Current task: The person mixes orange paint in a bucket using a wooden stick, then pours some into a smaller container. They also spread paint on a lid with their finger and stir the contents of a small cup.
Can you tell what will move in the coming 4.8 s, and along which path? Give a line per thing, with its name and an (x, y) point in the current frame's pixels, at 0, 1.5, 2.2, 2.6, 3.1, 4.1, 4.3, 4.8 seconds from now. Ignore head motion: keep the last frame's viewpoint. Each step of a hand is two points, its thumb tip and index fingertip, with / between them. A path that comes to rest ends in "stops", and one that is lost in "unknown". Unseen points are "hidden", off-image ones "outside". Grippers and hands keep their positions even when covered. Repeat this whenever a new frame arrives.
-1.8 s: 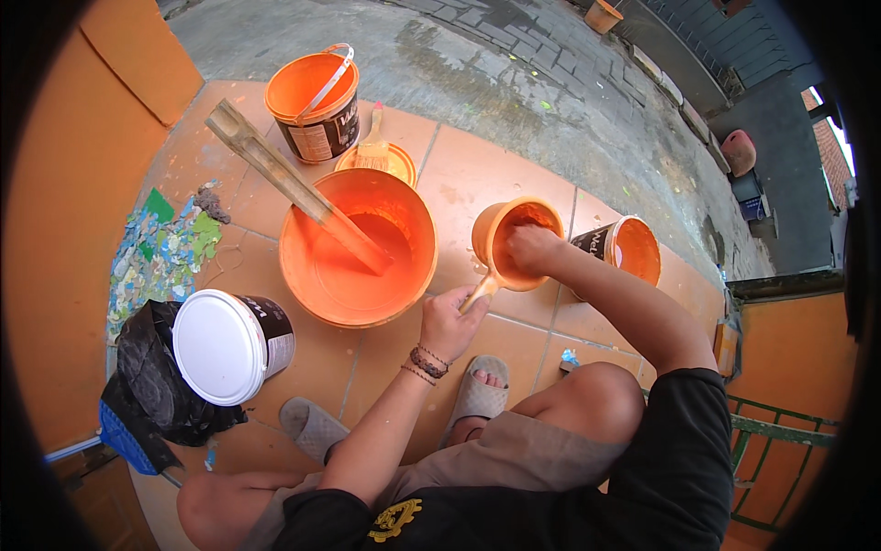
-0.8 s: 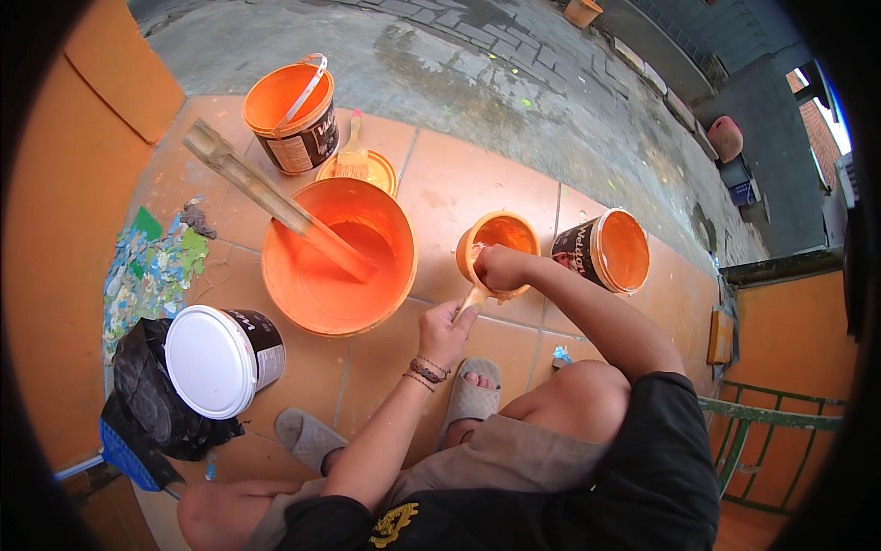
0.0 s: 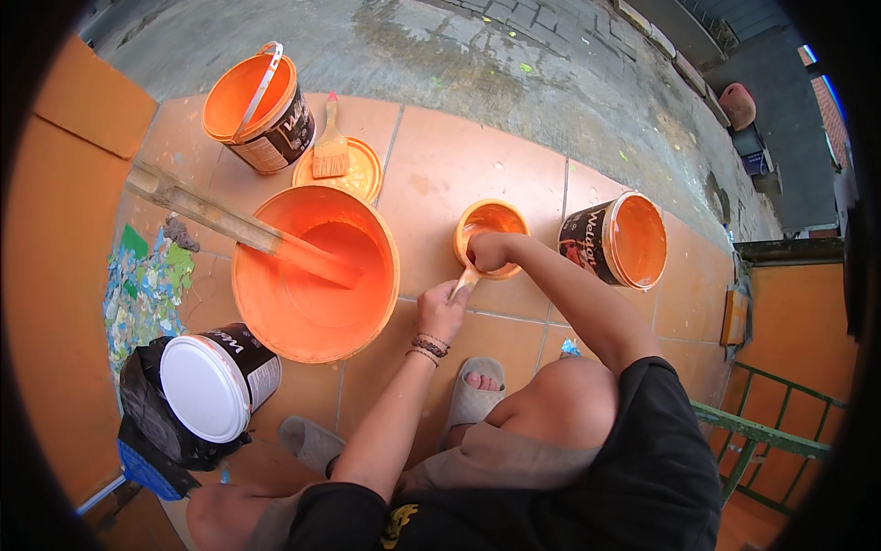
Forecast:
right hand: (482, 263)/(476, 266) (467, 257)/(456, 254) (480, 270)/(481, 267) (493, 253)/(480, 243) (481, 244)/(477, 243) (470, 249)/(473, 247) (477, 248)/(483, 245) (472, 228)/(481, 237)

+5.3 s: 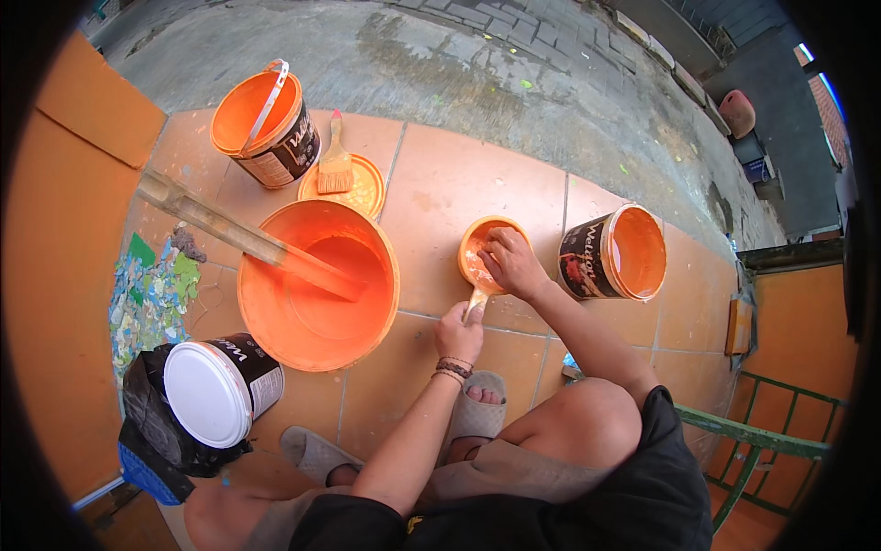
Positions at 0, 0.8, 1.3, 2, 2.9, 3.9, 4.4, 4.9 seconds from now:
orange plastic dipper with handle: (493, 258) (492, 257) (495, 258) (493, 256) (496, 256) (488, 257) (493, 254) (538, 154)
left hand: (479, 307)/(474, 306) (479, 307)/(472, 307) (480, 306)/(474, 307) (478, 307)/(470, 306) (479, 305)/(473, 304) (424, 331)/(419, 340) (437, 353)/(399, 330) (450, 384)/(409, 348)
right hand: (481, 256)/(489, 249) (482, 269)/(484, 268) (492, 267)/(487, 250) (485, 250)/(493, 254) (477, 246)/(484, 242) (498, 249)/(495, 237) (482, 299)/(466, 302) (547, 174)/(545, 177)

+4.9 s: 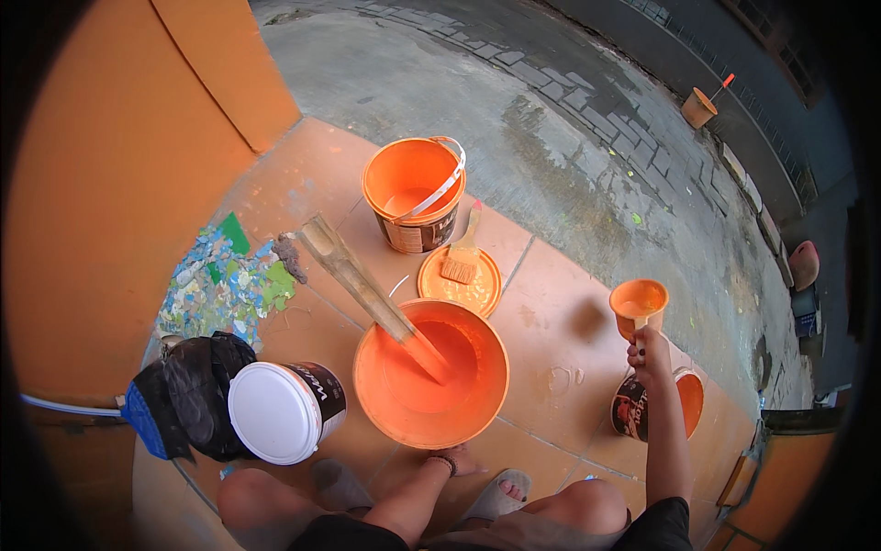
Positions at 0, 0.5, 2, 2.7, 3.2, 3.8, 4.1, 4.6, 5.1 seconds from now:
orange plastic dipper with handle: (639, 309) (714, 158) (631, 256) (652, 303) (649, 311) (644, 300) (650, 303) (689, 261) (751, 258)
open paint bucket with raised white handle: (414, 191) (414, 191) (414, 191) (424, 191) (391, 164) (358, 154) (354, 148) (345, 166) (338, 185)
right hand: (639, 329)/(636, 330) (685, 210)/(706, 183) (615, 292)/(619, 287) (649, 353)/(647, 357) (648, 361)/(644, 363) (643, 351)/(640, 354) (647, 354)/(646, 358) (677, 310)/(674, 312) (722, 318)/(735, 306)

